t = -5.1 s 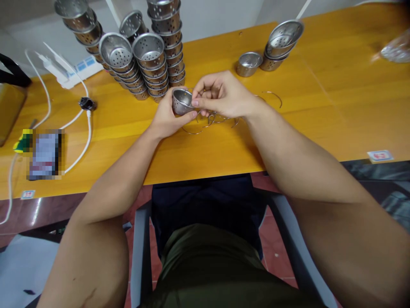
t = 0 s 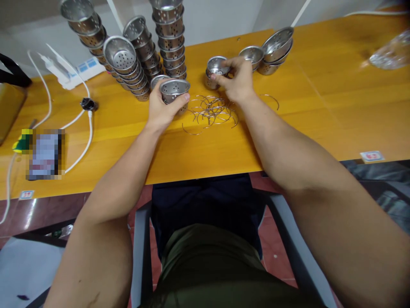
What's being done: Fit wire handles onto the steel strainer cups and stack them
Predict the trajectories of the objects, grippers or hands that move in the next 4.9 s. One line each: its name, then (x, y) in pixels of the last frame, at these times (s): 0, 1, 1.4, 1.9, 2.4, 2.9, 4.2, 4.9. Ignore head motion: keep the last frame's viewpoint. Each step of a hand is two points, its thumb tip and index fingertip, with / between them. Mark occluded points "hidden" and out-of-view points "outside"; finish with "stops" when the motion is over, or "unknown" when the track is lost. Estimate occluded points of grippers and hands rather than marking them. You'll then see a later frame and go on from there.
perforated steel strainer cup: (175, 91) (178, 89) (178, 90) (180, 91) (186, 90) (191, 93) (192, 98) (193, 100)
perforated steel strainer cup: (218, 67) (209, 72) stops
curved wire handle: hidden (203, 107) (202, 105) (208, 92) (205, 79) (203, 84) (200, 92) (202, 91)
left hand: (188, 97)/(176, 83) (190, 105)/(175, 79) (190, 106)/(176, 81) (192, 108)/(177, 78) (193, 112)/(182, 81) (197, 116)/(188, 86) (196, 117)/(189, 93) (197, 117)/(189, 94)
right hand: (181, 100)/(188, 86) (197, 111)/(200, 112) (197, 108)/(201, 108) (193, 88)/(207, 84) (188, 86)/(195, 82) (197, 89)/(194, 91) (190, 85)/(195, 87) (194, 83)/(195, 87)

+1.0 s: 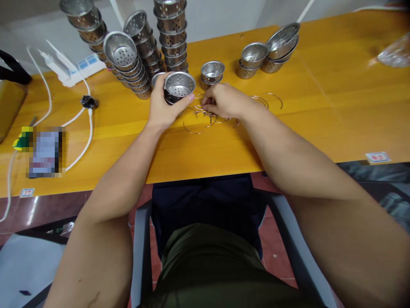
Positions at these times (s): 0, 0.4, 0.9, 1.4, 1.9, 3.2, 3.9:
perforated steel strainer cup: (179, 86) (180, 88) (182, 89) (188, 88) (193, 91) (193, 96) (195, 98)
curved wire handle: (204, 105) (204, 104) (211, 90) (207, 77) (205, 82) (202, 90) (204, 89)
left hand: (192, 103)/(177, 77) (192, 104)/(178, 79) (194, 106)/(179, 75) (195, 111)/(184, 79) (198, 114)/(190, 84) (198, 116)/(191, 91) (199, 116)/(191, 92)
right hand: (198, 109)/(202, 111) (199, 106)/(202, 106) (195, 86)/(209, 82) (190, 84)/(198, 80) (199, 87)/(196, 89) (192, 83)/(197, 85) (196, 81)/(197, 85)

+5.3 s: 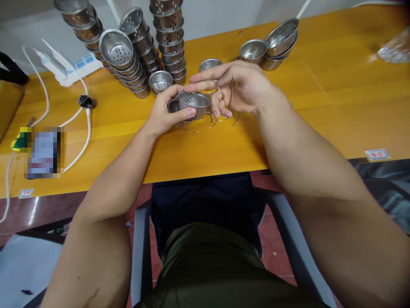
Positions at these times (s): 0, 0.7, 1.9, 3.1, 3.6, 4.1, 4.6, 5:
perforated steel strainer cup: (194, 104) (192, 105) (188, 104) (191, 81) (256, 40) (255, 45) stops
perforated steel strainer cup: (175, 107) (174, 108) (173, 108) (176, 104) (175, 104) (178, 96) stops
curved wire handle: (218, 91) (199, 97) (192, 100) hidden hidden hidden hidden hidden
curved wire handle: hidden hidden hidden hidden hidden hidden (212, 112) (210, 102)
left hand: (193, 117)/(188, 98) (191, 118)/(190, 102) (191, 119)/(187, 98) (186, 96)/(184, 77) (188, 98)/(180, 82) (184, 106)/(177, 77) (187, 111)/(177, 80) (188, 111)/(178, 78)
right hand: (212, 82)/(191, 85) (187, 93)/(204, 91) (189, 104)/(204, 96) (201, 88)/(202, 75) (261, 55)/(258, 42) (233, 70)/(226, 66) (214, 112)/(212, 108) (205, 104)/(211, 96)

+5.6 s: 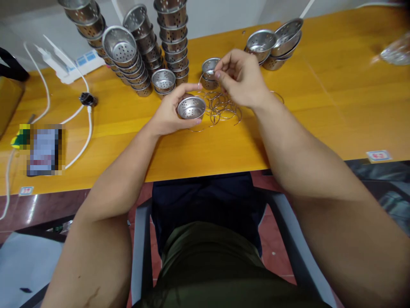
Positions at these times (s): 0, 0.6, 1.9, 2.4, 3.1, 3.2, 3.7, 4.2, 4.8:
perforated steel strainer cup: (191, 108) (191, 108) (184, 91) (189, 92) (192, 98) (192, 98) (195, 100) (191, 101) (190, 101)
curved wire handle: (205, 77) (207, 85) (195, 91) (202, 78) (199, 88) (199, 88) (195, 94) (190, 98) (190, 100)
left hand: (199, 129)/(197, 89) (202, 128)/(203, 96) (194, 112)/(177, 76) (196, 114)/(188, 81) (203, 119)/(192, 86) (202, 120)/(192, 87) (209, 126)/(199, 88) (207, 110)/(196, 97) (205, 118)/(193, 94)
right hand: (209, 74)/(216, 72) (198, 87)/(203, 81) (183, 97)/(199, 96) (195, 76)/(202, 80) (192, 82)/(199, 85) (193, 79)/(199, 85) (187, 85)/(193, 84) (185, 90)/(199, 92) (189, 105)/(198, 97)

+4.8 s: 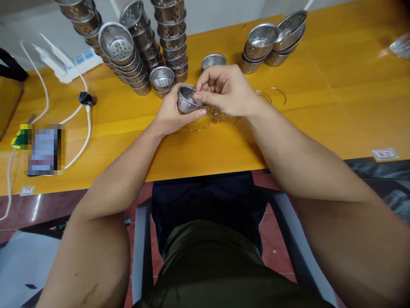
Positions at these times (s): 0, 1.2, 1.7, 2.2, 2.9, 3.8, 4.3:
perforated steel strainer cup: (189, 99) (180, 89) (219, 46) (212, 57) (227, 45) (246, 7) hidden
curved wire handle: (189, 98) (182, 91) hidden hidden hidden hidden hidden
left hand: (204, 116)/(193, 92) (193, 101)/(182, 75) (193, 104)/(183, 74) (189, 97)/(177, 74) (169, 86)/(160, 87) (169, 86)/(161, 86) (171, 89)/(162, 87)
right hand: (188, 103)/(197, 95) (185, 106)/(188, 94) (224, 63)/(218, 59) (205, 74)/(211, 65) (220, 91)/(209, 83) (244, 33)/(240, 38) unknown

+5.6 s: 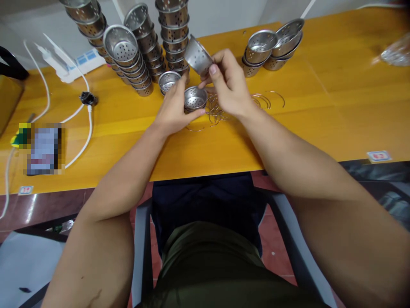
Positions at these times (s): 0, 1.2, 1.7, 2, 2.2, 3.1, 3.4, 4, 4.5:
perforated steel strainer cup: (261, 44) (261, 44) (272, 39) stops
perforated steel strainer cup: (199, 56) (229, 67) (240, 64) (243, 63) stops
perforated steel strainer cup: (195, 98) (193, 93) (193, 96) (194, 92) (193, 90) (209, 71) (200, 83) (204, 74) (195, 85)
perforated steel strainer cup: (193, 109) hidden hidden hidden (184, 104) (185, 98) (193, 114) (174, 105) (182, 114)
left hand: (199, 115)/(193, 77) (201, 115)/(188, 68) (201, 117)/(191, 78) (201, 114)/(185, 72) (201, 112)/(189, 78) (198, 113)/(189, 80) (196, 104)/(190, 74) (181, 84)/(178, 89) (203, 108)/(195, 68)
right hand: (203, 62)/(205, 74) (230, 78)/(230, 71) (237, 73)/(238, 69) (237, 74)/(242, 60) unknown

